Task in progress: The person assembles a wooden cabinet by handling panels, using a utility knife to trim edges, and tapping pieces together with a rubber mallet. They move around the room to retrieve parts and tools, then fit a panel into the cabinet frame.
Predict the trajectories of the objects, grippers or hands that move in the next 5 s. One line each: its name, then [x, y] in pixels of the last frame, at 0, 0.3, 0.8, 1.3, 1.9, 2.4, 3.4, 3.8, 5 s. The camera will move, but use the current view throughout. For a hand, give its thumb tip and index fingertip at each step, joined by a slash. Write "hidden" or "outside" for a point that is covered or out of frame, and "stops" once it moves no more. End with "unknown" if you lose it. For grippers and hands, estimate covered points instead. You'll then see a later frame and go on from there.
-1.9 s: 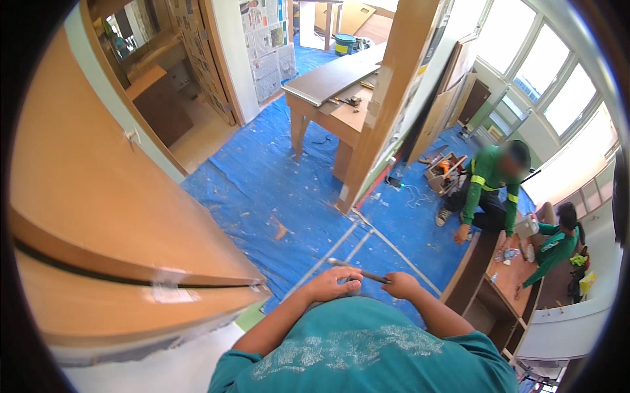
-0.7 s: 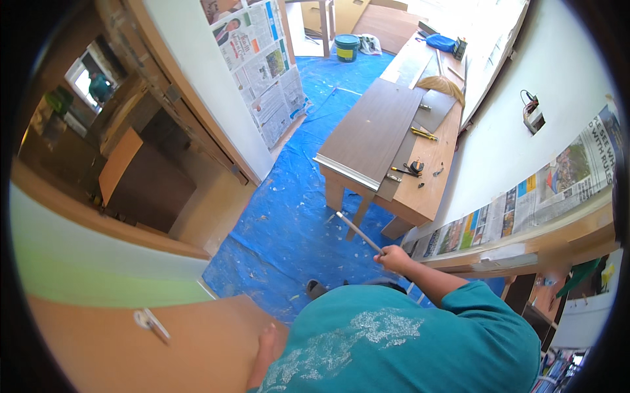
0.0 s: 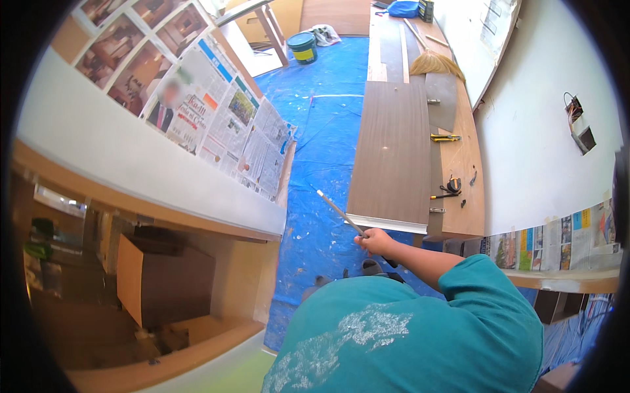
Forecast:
metal hand file with black handle: [354, 227] [355, 205] [373, 181] [394, 125] [406, 125] [360, 123] [348, 88] [362, 93] [365, 94]
left hand: [297, 334]/[294, 339] [263, 301]/[261, 304] [265, 205]/[269, 208] [275, 130]/[276, 134] [343, 81]/[342, 82] [378, 84]/[384, 86] [389, 103]/[401, 108] [392, 102]/[403, 108] [395, 102]/[406, 109]
right hand: [355, 238]/[363, 246] [347, 208]/[350, 218] [363, 184]/[360, 192] [385, 125]/[383, 133] [396, 121]/[390, 128] [356, 118]/[347, 119] [346, 85]/[339, 85] [358, 89]/[351, 88] [360, 89]/[356, 89]

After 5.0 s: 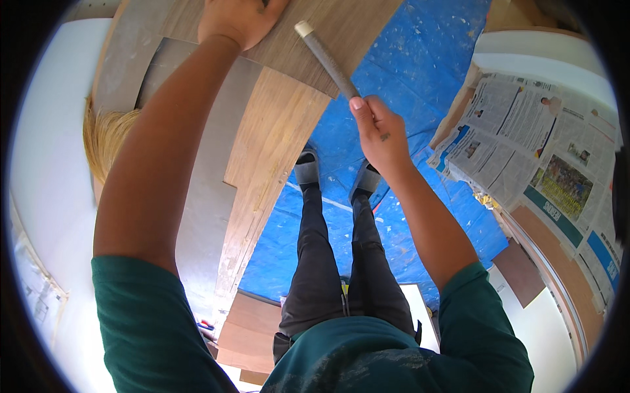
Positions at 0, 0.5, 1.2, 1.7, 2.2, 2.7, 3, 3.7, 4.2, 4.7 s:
metal hand file with black handle: [345, 86] [341, 85] [364, 130] [364, 131] [372, 128] [368, 132] [356, 64] [374, 64] [360, 111] [360, 125]
right hand: [356, 105]/[362, 121] [352, 104]/[358, 120] [369, 137]/[373, 153] [370, 141]/[377, 158] [377, 137]/[382, 154] [377, 137]/[382, 158] [365, 80]/[372, 102] [349, 58]/[359, 81] [361, 122]/[361, 139] [364, 136]/[373, 155]

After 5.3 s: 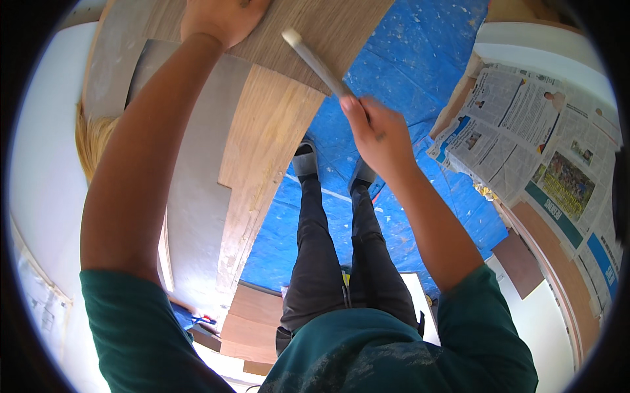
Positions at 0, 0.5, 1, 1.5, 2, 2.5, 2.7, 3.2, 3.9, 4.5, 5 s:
metal hand file with black handle: [339, 88] [331, 87] [333, 64] [339, 60] [352, 55] [367, 62] [369, 106] [369, 83] [396, 55] [368, 104] [358, 87]
right hand: [346, 101]/[358, 123] [341, 101]/[355, 123] [348, 79]/[359, 102] [350, 78]/[361, 101] [360, 74]/[369, 102] [372, 80]/[379, 109] [372, 104]/[379, 129] [373, 85]/[379, 113] [394, 68]/[390, 82] [381, 144]/[377, 106] [366, 125]/[361, 83]

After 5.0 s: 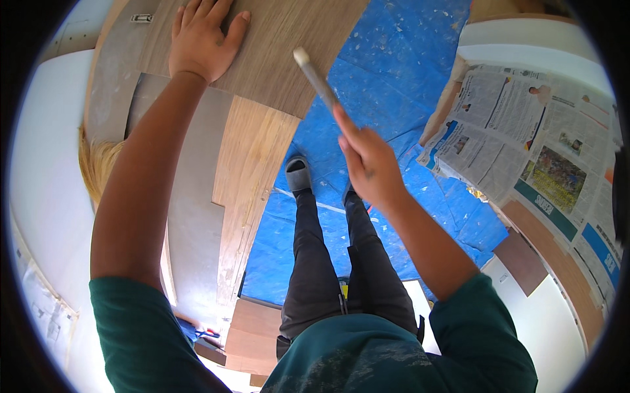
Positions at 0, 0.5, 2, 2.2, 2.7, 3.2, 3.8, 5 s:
metal hand file with black handle: [334, 106] [335, 119] [337, 57] [337, 105] [329, 126] [329, 108] [328, 73] [333, 56]
right hand: [345, 141]/[335, 103] [349, 144]/[338, 112] [349, 95]/[341, 57] [346, 133]/[339, 103] [345, 149]/[334, 120] [342, 131]/[331, 99] [339, 118]/[329, 83] [338, 84]/[333, 53]

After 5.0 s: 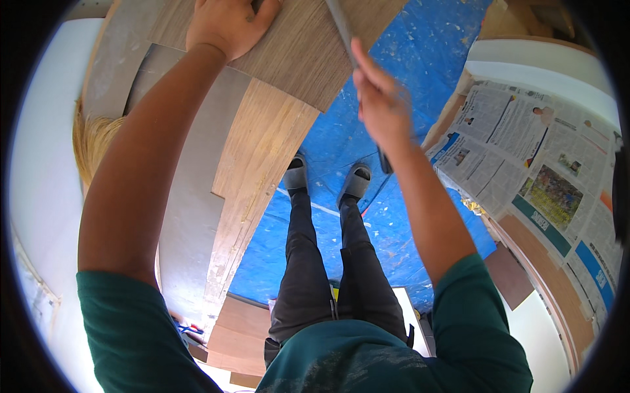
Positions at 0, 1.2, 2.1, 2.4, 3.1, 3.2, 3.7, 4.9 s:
metal hand file with black handle: [354, 54] [324, 102] [333, 109] [329, 101] [337, 82] [339, 99] [334, 115] [340, 80]
right hand: [356, 83]/[355, 51] [344, 141]/[330, 107] [345, 146]/[336, 112] [344, 145]/[332, 111] [349, 124]/[338, 89] [349, 135]/[338, 103] [346, 146]/[337, 113] [350, 116]/[346, 82]

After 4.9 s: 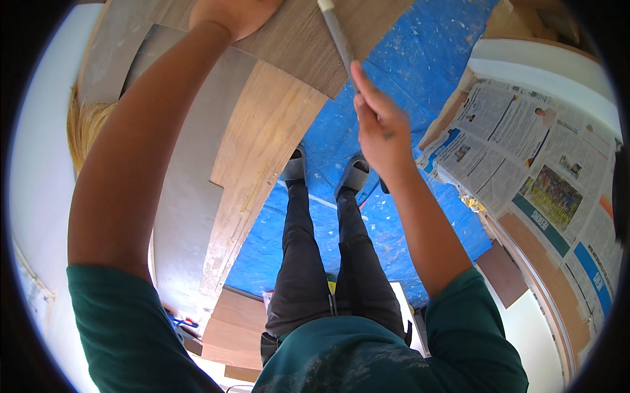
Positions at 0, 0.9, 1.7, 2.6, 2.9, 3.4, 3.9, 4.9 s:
metal hand file with black handle: [351, 67] [425, 168] [371, 127] [351, 102] [348, 104] [344, 88] stops
left hand: outside [355, 178]/[372, 144] outside unknown
right hand: [360, 104]/[358, 69] [422, 179]/[417, 161] [373, 163]/[372, 131] [357, 135]/[354, 100] [355, 136]/[350, 101] [355, 122]/[350, 86] stops

